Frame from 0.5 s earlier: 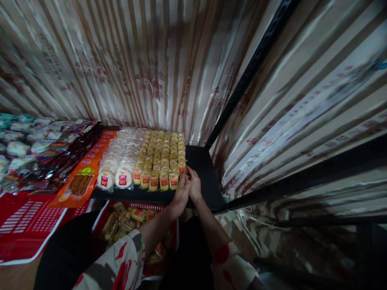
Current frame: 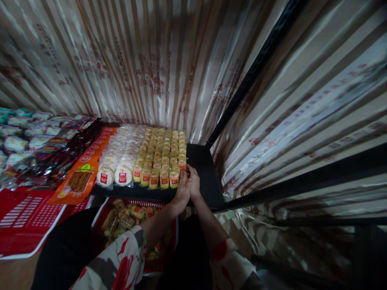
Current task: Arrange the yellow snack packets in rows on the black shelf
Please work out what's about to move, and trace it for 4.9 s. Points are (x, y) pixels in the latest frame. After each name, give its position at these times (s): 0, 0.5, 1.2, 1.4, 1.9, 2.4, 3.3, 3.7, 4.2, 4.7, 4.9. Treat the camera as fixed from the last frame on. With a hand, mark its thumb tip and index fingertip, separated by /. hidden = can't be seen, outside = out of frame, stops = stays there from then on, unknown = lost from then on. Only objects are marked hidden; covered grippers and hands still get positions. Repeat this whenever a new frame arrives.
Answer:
yellow snack packet with red label: hidden hidden hidden hidden (136, 233) (150, 230) (191, 198) (188, 176) (184, 174) stops
right hand: (185, 173)/(185, 164) (188, 184)/(188, 174) unknown

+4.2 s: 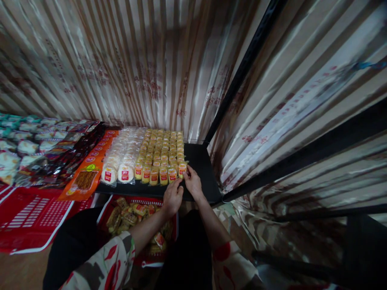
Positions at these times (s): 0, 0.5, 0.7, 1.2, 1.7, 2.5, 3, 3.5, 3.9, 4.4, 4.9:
left hand: (181, 187)/(183, 180) (177, 186)/(182, 184) (177, 186)/(182, 185) (168, 189)/(174, 188) (144, 191)/(146, 180) (147, 187)/(149, 174) (147, 186)/(149, 173) (149, 187)/(152, 172) (150, 186)/(153, 172) (147, 183)/(148, 168) (146, 180)/(147, 165)
right hand: (184, 172)/(185, 165) (183, 172)/(185, 167) (183, 172)/(186, 166) (182, 173)/(186, 167) (157, 191)/(151, 184) (155, 163)/(149, 159) (153, 146)/(156, 139) (147, 136)/(151, 132) unknown

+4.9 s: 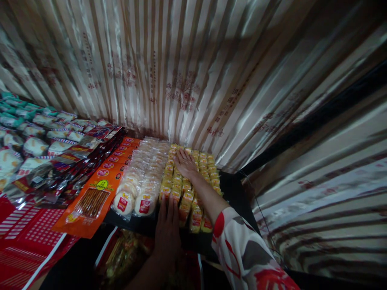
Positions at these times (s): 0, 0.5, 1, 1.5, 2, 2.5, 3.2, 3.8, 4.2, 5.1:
left hand: (170, 221)/(177, 203) (173, 219)/(176, 199) (180, 216)/(177, 198) (181, 216)/(178, 197) (183, 215)/(177, 196) (182, 214)/(178, 196) stops

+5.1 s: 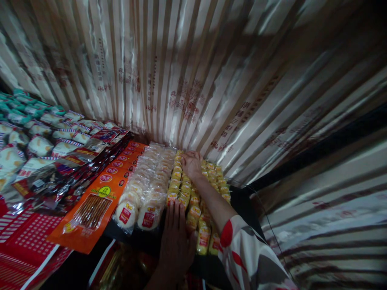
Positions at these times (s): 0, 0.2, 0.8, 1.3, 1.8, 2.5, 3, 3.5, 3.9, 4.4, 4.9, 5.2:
right hand: (182, 160)/(179, 159) (182, 161)/(178, 162) (197, 193)/(190, 188) (193, 194)/(186, 187) (184, 189)/(183, 179) (181, 169)/(185, 163) (178, 166)/(183, 161) (180, 157)/(180, 159) (182, 157)/(181, 158) (182, 157)/(181, 156) (181, 160)/(180, 162) (181, 160)/(180, 161)

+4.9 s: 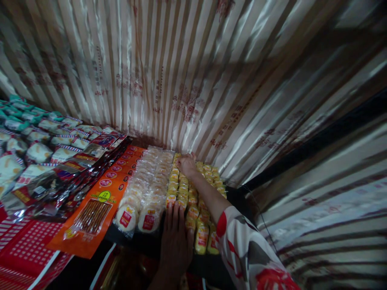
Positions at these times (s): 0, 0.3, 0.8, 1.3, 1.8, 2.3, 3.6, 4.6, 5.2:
right hand: (179, 163)/(178, 165) (178, 163)/(178, 164) (176, 166)/(176, 167) (178, 166)/(177, 168) (177, 173)/(175, 174) (176, 172)/(176, 174) (175, 176)/(175, 177) (171, 193)/(173, 193) (177, 192)/(179, 192)

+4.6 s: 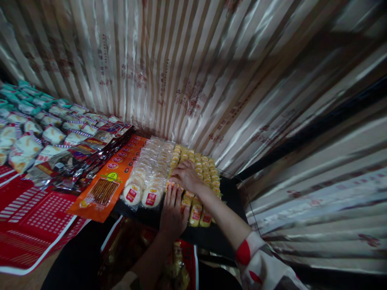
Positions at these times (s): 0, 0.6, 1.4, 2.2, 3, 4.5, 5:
left hand: (184, 206)/(181, 189) (184, 206)/(181, 190) (185, 208)/(184, 197) stops
right hand: (172, 176)/(173, 177) (177, 176)/(179, 176) (183, 187)/(184, 185) (186, 178)/(181, 173) (186, 153)/(185, 151) (181, 149)/(181, 147) (196, 198)/(194, 197)

